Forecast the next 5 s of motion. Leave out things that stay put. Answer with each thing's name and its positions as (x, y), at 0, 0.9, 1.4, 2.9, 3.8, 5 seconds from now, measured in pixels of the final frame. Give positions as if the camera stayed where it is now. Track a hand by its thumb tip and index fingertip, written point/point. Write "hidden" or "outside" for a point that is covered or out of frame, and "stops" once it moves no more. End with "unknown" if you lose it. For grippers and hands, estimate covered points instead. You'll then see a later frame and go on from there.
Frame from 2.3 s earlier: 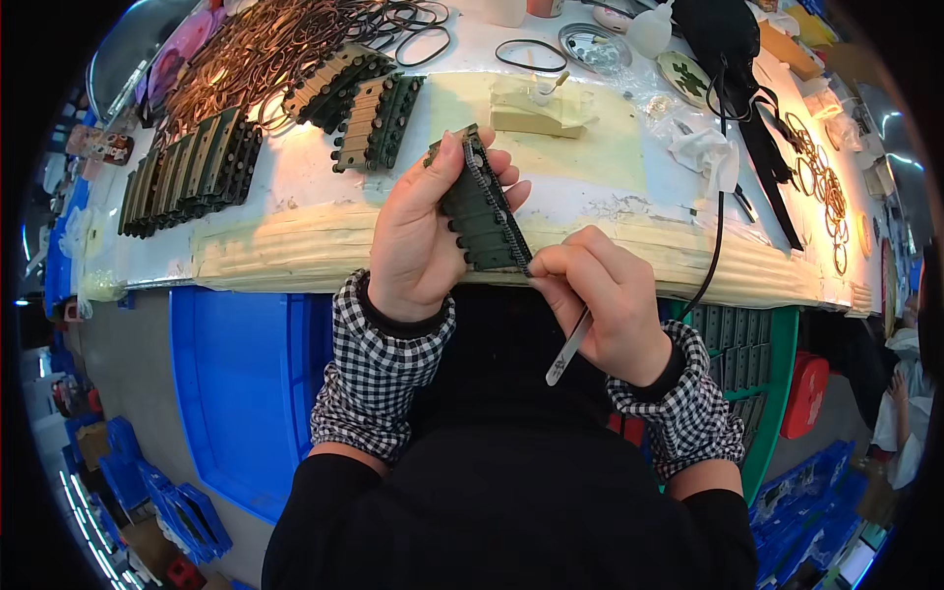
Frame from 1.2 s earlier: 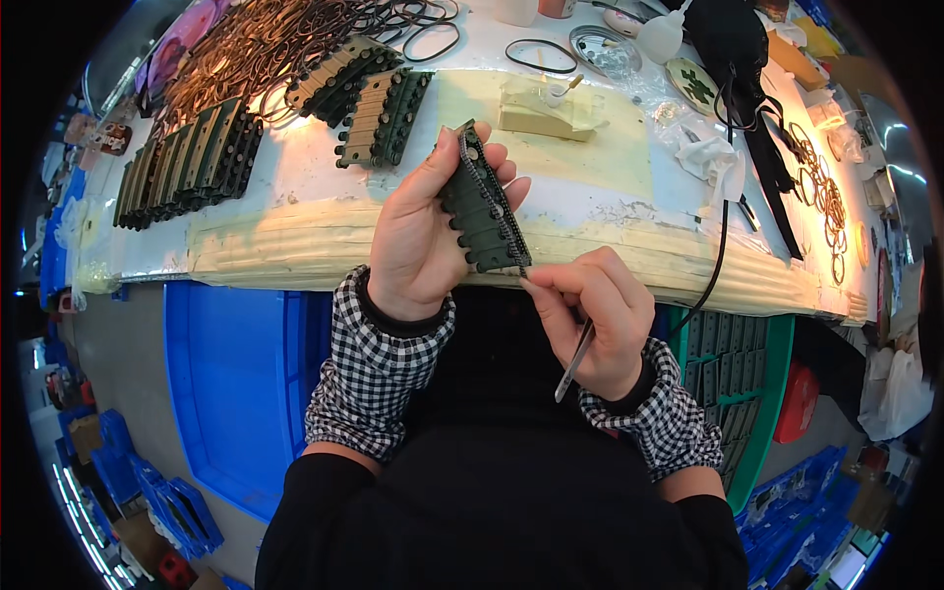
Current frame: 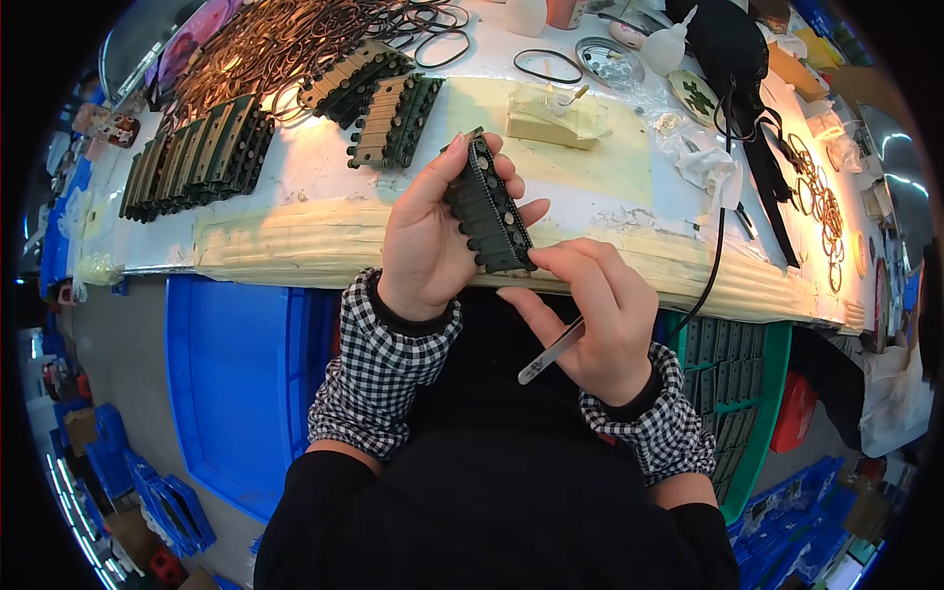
green camouflage toy tank chassis: (488, 206) (491, 198) (479, 213) (463, 217) (498, 238) (476, 201)
metal tweezers: (555, 348) (544, 324) (563, 359) (616, 313) (654, 298) (620, 231)
left hand: (438, 142)/(487, 141) (441, 142)/(493, 134) (425, 153)/(463, 154) (492, 229)/(496, 201) (477, 202)/(508, 200) (515, 212)/(492, 191)
right hand: (523, 287)/(544, 259) (530, 249)/(555, 236) (527, 285)/(546, 272) (548, 260)/(559, 239) (565, 219)/(576, 212) (528, 206)/(527, 181)

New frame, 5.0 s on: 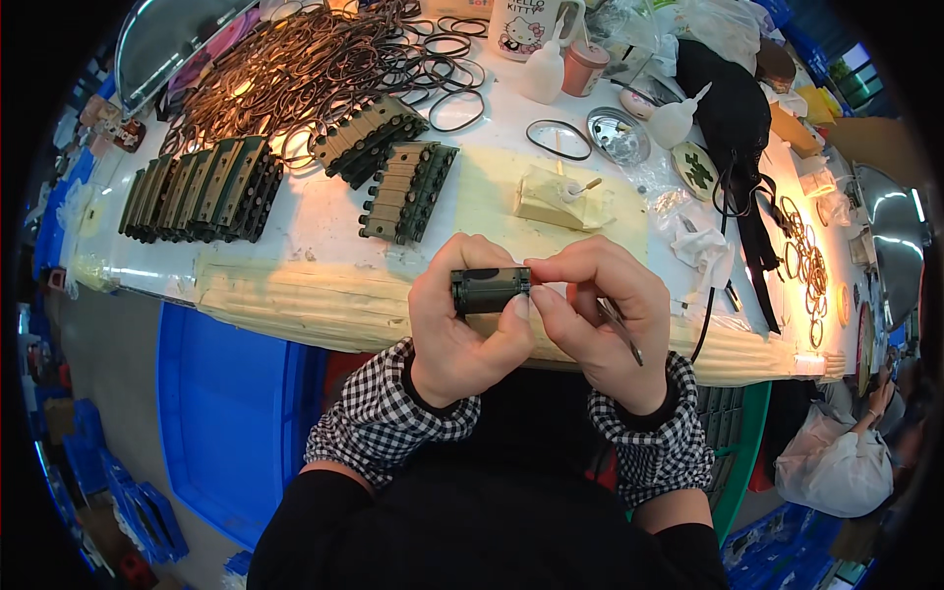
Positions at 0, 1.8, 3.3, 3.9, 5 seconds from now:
green camouflage toy tank chassis: (488, 289) (511, 311) stops
metal tweezers: (618, 327) hidden (688, 240) (673, 324) (615, 322)
thin glue applicator needle: (588, 187) hidden (609, 179) (593, 189) (593, 189)
left hand: (524, 302)/(504, 281) (479, 253)/(550, 248) (477, 256)/(502, 258) (470, 259)/(495, 259) (465, 259)/(499, 264)

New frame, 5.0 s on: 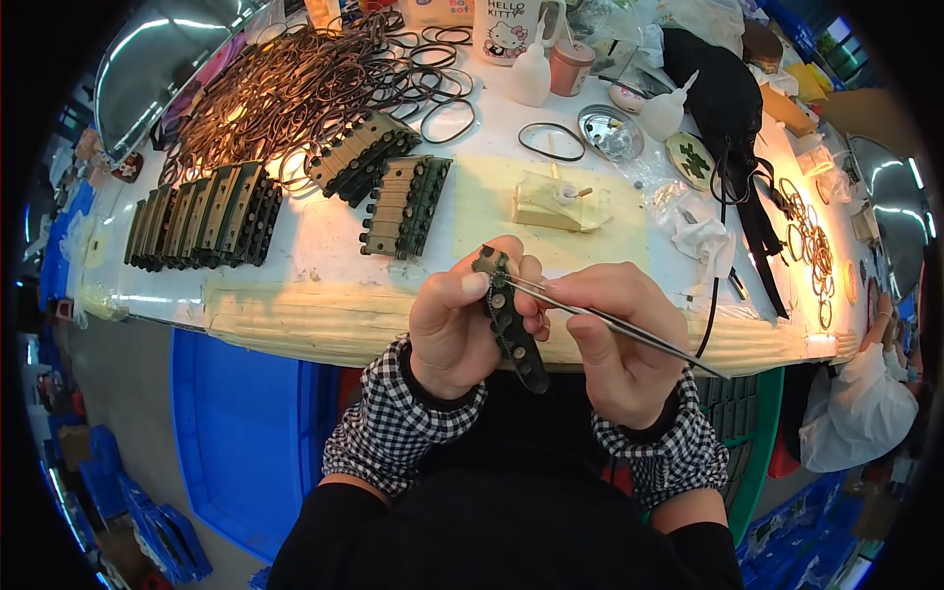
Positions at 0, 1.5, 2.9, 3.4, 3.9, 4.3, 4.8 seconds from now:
green camouflage toy tank chassis: (510, 319) (514, 331) (518, 343) (520, 346) (521, 336) (479, 271) (498, 261)
metal tweezers: (612, 324) (621, 347) (649, 326) (653, 310) (652, 301) (687, 231) (647, 222)
left hand: (463, 271)/(497, 273) (479, 276)/(512, 289) (489, 287)/(537, 301) (496, 290)/(547, 302) (495, 285)/(541, 291) (513, 279)/(499, 253) (527, 269)/(509, 238)
right hand: (559, 324)/(559, 288) (558, 340)/(562, 310) (577, 345)/(570, 302) (581, 335)/(579, 309) (589, 331)/(571, 300) (646, 223)/(636, 201) (604, 197)/(614, 179)

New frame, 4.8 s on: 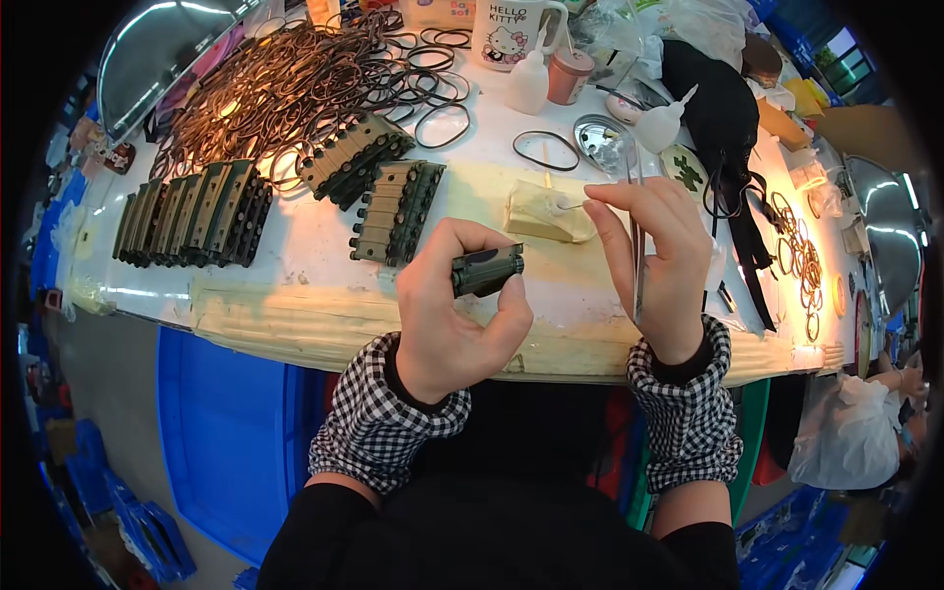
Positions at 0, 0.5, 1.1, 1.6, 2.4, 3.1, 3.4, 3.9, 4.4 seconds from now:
green camouflage toy tank chassis: (487, 270) (502, 272) (503, 273) (469, 270) (517, 295) (477, 288) stops
metal tweezers: (637, 236) (638, 257) (645, 259) (710, 274) (714, 302) (728, 267) (729, 284) (723, 299) (762, 298)
thin glue applicator needle: (580, 204) (560, 265) (569, 255) (641, 241) (655, 274) hidden hidden hidden (736, 261)
crumpled white tissue: (701, 268) (701, 268) (701, 268) (701, 268) (701, 268) (701, 268) (701, 268) (679, 309) (665, 294)
left hand: (516, 280)/(499, 249) (525, 288)/(509, 257) (524, 289)/(509, 258) (496, 277)/(491, 251) (523, 307)/(516, 277) (626, 328)/(646, 300) (639, 290)/(652, 259) (657, 300)/(648, 296) (634, 333)/(641, 307)
right hand: (595, 209)/(606, 192) (592, 248)/(590, 245) (589, 244)/(591, 235) (686, 220)/(662, 219) (693, 260)/(675, 256) (717, 235)/(722, 237) (714, 250)/(708, 254) (714, 260)/(696, 265) (755, 257)/(736, 254)

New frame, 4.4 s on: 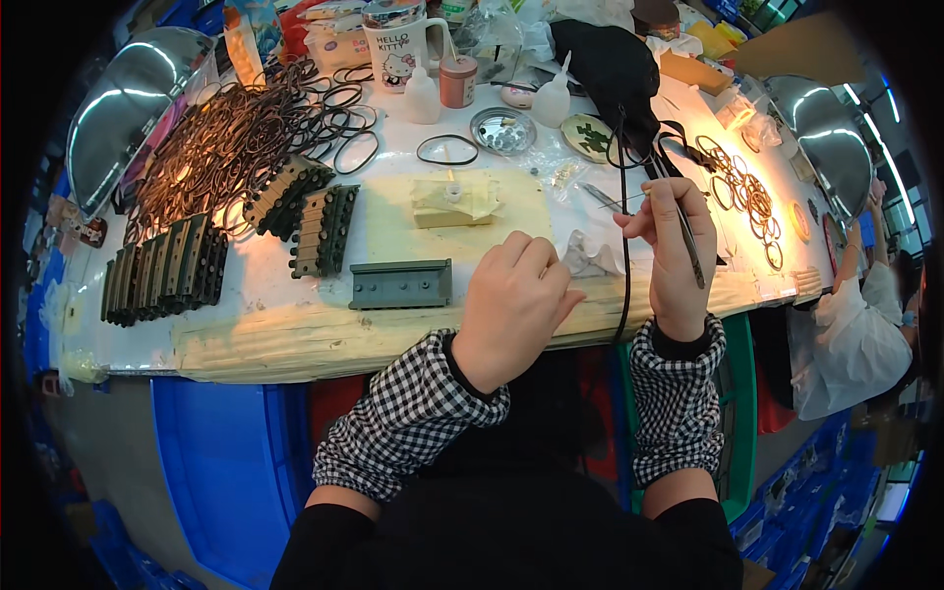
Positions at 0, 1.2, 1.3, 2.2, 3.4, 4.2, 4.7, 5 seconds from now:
green camouflage toy tank chassis: (400, 283) (430, 324) (427, 323) (404, 316) (389, 305) (309, 294) (310, 294) (299, 299)
metal tweezers: (683, 224) (527, 307) (524, 309) (510, 364) (495, 345) (374, 262) (244, 159) (217, 137)
thin glue applicator needle: (639, 195) (453, 175) stops
left hand: (567, 298)/(565, 270) (396, 313)/(435, 275) (423, 334)/(432, 279) (395, 310)/(399, 269) (390, 312)/(383, 255) (302, 297)/(299, 241) (309, 307)/(301, 244) (297, 309)/(287, 254)
right hand: (661, 186)/(643, 192) (475, 293)/(465, 268) (479, 299)/(468, 278) (469, 353)/(476, 345) (447, 333)/(457, 323) (329, 182)/(282, 156) (237, 155)/(234, 157) (204, 156)/(211, 145)

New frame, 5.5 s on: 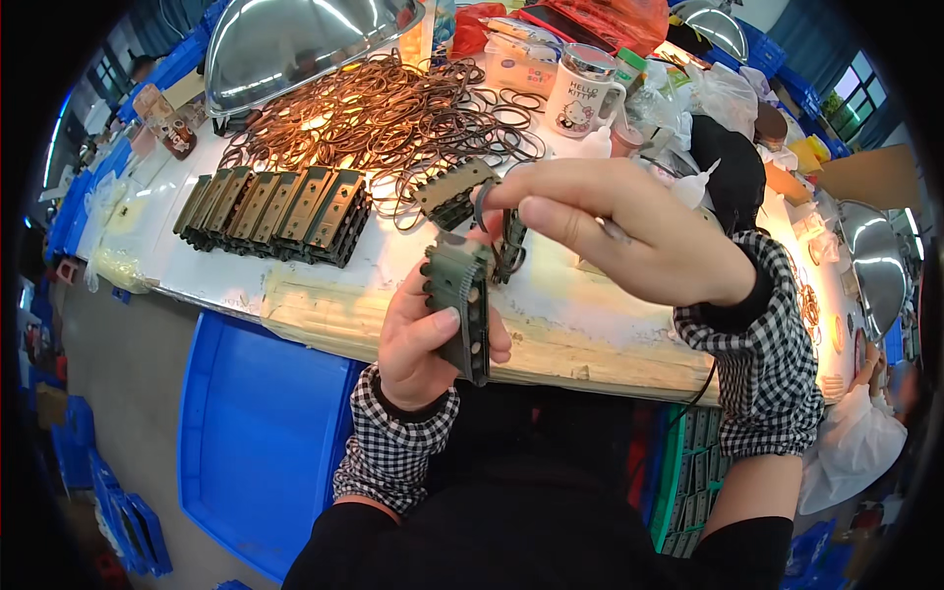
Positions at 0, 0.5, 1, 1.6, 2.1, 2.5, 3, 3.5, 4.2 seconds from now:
green camouflage toy tank chassis: (459, 307) (488, 365) (539, 404) (518, 366) (504, 375) (513, 388) (552, 392) (547, 341) (579, 322)
metal tweezers: (615, 230) (668, 300) (672, 343) (666, 350) (673, 355) (671, 361) (666, 370) (665, 353) (672, 329)
black rubber track loop: (484, 206) (567, 298) (601, 355) (580, 351) (593, 361) (598, 349) (597, 340) (612, 308) (609, 290)
left hand: (444, 314)/(472, 234) (473, 385)/(514, 310) (524, 427)/(567, 377) (491, 372)/(545, 298) (482, 376)/(544, 315) (490, 389)/(552, 333) (545, 410)/(574, 342) (533, 320)/(547, 283) (590, 340)/(556, 268)
right hand: (530, 212)/(503, 212) (602, 291)/(610, 275) (613, 336)/(606, 316) (613, 344)/(592, 362) (627, 334)/(608, 346) (633, 330)/(622, 333) (616, 341)/(612, 338) (614, 323)/(609, 316) (618, 308)/(614, 305)

